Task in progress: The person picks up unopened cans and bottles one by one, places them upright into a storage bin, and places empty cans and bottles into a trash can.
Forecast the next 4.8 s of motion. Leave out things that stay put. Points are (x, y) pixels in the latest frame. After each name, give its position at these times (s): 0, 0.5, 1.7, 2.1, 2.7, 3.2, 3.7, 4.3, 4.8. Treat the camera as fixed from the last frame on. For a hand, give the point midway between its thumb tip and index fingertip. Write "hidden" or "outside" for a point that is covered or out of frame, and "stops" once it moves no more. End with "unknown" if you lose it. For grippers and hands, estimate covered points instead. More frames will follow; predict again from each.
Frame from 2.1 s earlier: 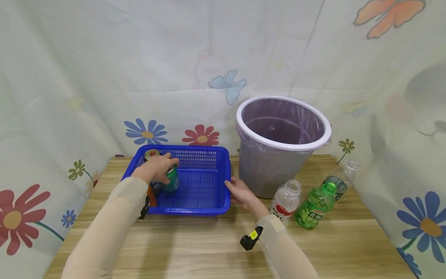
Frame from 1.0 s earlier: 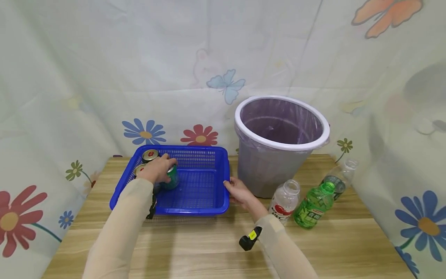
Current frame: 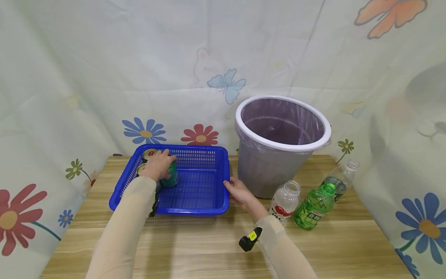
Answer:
green soda can: (169, 174) (170, 171) (173, 168) (173, 168) (173, 168) (172, 170) (168, 165) stops
left hand: (179, 167) (180, 164) (182, 160) (182, 160) (184, 160) (183, 159) (185, 161) (192, 162) (200, 160)
right hand: (227, 180) (227, 180) (227, 180) (227, 181) (227, 181) (228, 183) (230, 182) (234, 187) (239, 195)

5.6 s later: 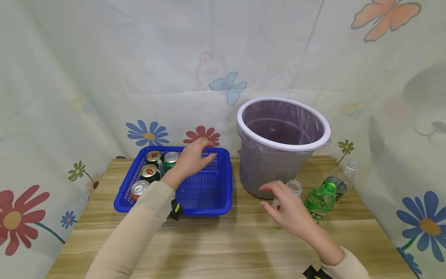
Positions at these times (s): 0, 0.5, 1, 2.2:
left hand: (218, 150) (226, 138) (233, 124) (245, 119)
right hand: (263, 195) (283, 193) (310, 187) (342, 184)

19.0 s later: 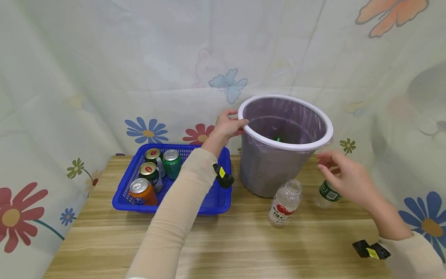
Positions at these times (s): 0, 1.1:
right hand: (318, 162) (307, 183)

